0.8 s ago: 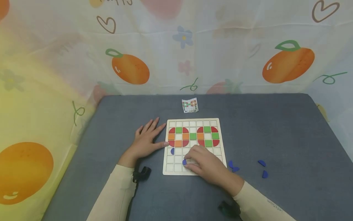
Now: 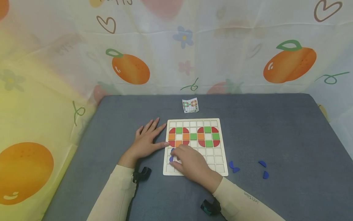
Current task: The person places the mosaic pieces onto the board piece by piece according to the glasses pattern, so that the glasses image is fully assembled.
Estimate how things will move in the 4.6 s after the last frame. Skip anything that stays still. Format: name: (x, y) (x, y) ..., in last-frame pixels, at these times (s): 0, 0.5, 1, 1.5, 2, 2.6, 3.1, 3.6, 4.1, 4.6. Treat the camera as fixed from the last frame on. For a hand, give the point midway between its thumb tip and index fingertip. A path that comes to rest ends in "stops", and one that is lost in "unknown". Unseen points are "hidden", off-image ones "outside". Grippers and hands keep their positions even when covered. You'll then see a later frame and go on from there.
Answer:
blue semicircle mosaic piece: (231, 165) (231, 165) (231, 165) (231, 165) (231, 165) (231, 162) (231, 160) (231, 160) (231, 160) (231, 155)
right hand: (168, 159) (167, 162) (169, 156) (191, 146) (225, 137) (225, 158) (226, 161) (226, 161) (226, 160) (226, 156)

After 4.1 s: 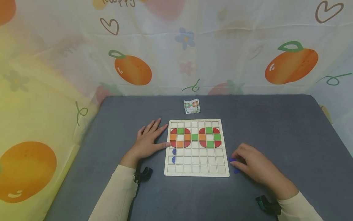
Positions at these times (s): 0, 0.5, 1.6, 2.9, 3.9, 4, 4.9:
blue semicircle mosaic piece: (232, 160) (232, 156) (188, 169) (178, 167) stops
right hand: (227, 161) (227, 157) (186, 171) (175, 167) (174, 166) (175, 166) (209, 147)

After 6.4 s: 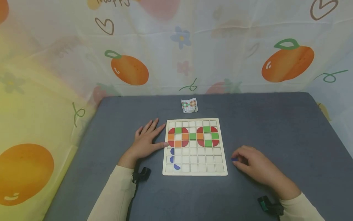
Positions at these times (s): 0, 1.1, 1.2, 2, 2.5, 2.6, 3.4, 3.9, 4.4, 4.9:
blue semicircle mosaic piece: (235, 160) (236, 160) (236, 159) (238, 160) (237, 159) (237, 159) (233, 153) (218, 150) (216, 151) (215, 151)
right hand: (229, 160) (229, 160) (229, 160) (233, 160) (232, 160) (232, 160) (227, 155) (214, 152) stops

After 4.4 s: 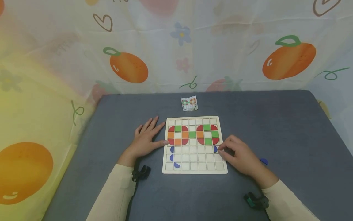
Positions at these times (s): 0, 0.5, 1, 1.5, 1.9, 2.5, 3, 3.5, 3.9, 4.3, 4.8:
blue semicircle mosaic piece: (264, 161) (264, 161) (264, 161) (264, 161) (263, 159) (263, 158) (260, 157) (252, 151) (235, 153) (220, 157) (218, 157)
right hand: (216, 152) (215, 152) (234, 138) (262, 138) (255, 153) (256, 158) (254, 157) (246, 153) (228, 155) (215, 158) (217, 158)

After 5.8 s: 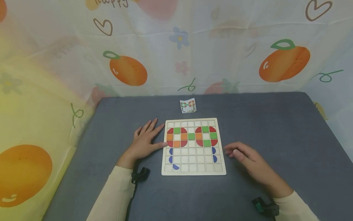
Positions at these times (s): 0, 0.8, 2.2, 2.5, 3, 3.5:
blue semicircle mosaic piece: (264, 173) (264, 173) (255, 158) (247, 156) (219, 162) (209, 167)
right hand: (225, 150) (259, 143) (250, 159) (242, 157) (215, 163) (205, 168)

